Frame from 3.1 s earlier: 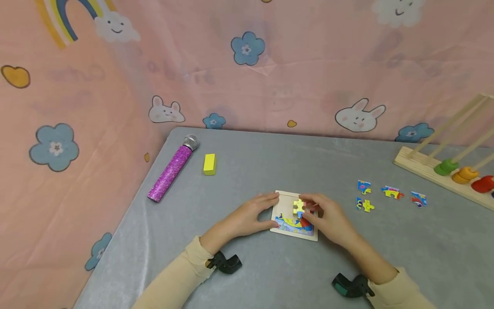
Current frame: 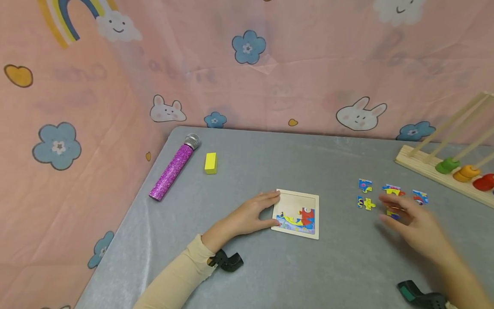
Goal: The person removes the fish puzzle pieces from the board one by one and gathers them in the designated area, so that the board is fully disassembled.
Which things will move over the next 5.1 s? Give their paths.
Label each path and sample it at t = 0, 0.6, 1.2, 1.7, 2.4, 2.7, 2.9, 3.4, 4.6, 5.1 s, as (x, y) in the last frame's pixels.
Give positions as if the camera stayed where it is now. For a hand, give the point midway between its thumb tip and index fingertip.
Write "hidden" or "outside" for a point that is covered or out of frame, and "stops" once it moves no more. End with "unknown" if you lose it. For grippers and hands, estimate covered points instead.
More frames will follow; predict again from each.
mostly red puzzle piece: (307, 215) (307, 215) (307, 215) (307, 216) (307, 216) (307, 216) (307, 216) (310, 213) (387, 208) (419, 217)
right hand: (383, 206) (336, 209) (312, 212) (310, 216) (311, 216) (312, 215) (312, 214) (314, 212) (390, 208) (424, 213)

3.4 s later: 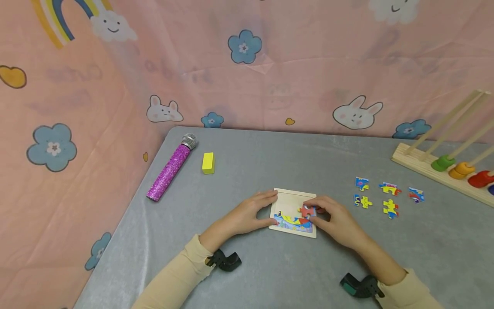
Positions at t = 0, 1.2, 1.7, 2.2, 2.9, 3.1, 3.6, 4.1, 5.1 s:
mostly red puzzle piece: (307, 212) (383, 206) (415, 215) stops
right hand: (312, 211) (387, 206) (420, 211) (420, 211) (425, 209) (425, 208) (391, 203) (324, 206) (286, 216)

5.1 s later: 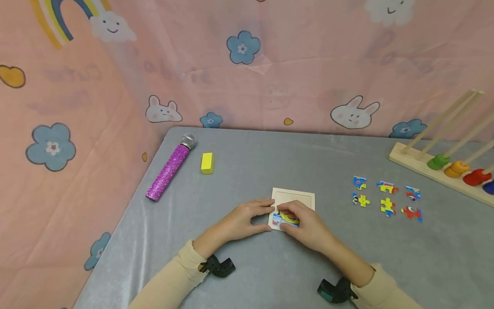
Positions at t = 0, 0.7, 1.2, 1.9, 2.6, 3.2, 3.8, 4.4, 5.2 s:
light blue corner puzzle piece: (277, 219) (277, 219) (277, 218) (286, 215) (339, 214) (359, 219) stops
right hand: (285, 215) (285, 219) (285, 217) (292, 213) (343, 212) (363, 217) (363, 217) (364, 215) (322, 214)

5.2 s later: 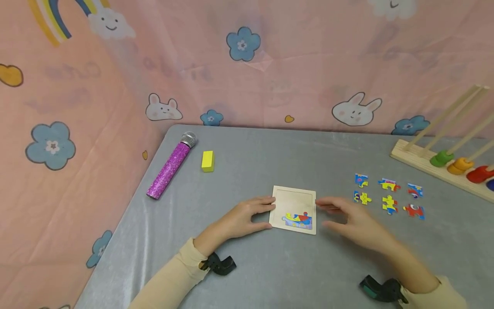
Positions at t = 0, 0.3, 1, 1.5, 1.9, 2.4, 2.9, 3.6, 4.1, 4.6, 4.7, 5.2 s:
yellow and blue edge puzzle piece: (292, 220) (292, 220) (291, 220) (291, 220) (291, 220) (292, 220) (307, 216) (374, 219) (390, 226) stops
right hand: (323, 212) (303, 215) (296, 222) (296, 221) (296, 221) (297, 220) (311, 215) (375, 218) (393, 224) (395, 224) (396, 224) (397, 221)

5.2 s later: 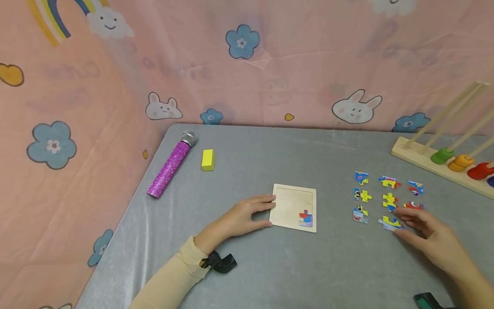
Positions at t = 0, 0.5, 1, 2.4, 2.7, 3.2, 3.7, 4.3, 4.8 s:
red and blue corner puzzle piece: (306, 219) (306, 219) (306, 219) (306, 219) (305, 218) (306, 218) (323, 210) (390, 219) (419, 227)
right hand: (398, 219) (384, 214) (334, 210) (311, 218) (311, 218) (311, 216) (328, 209) (394, 218) (423, 224)

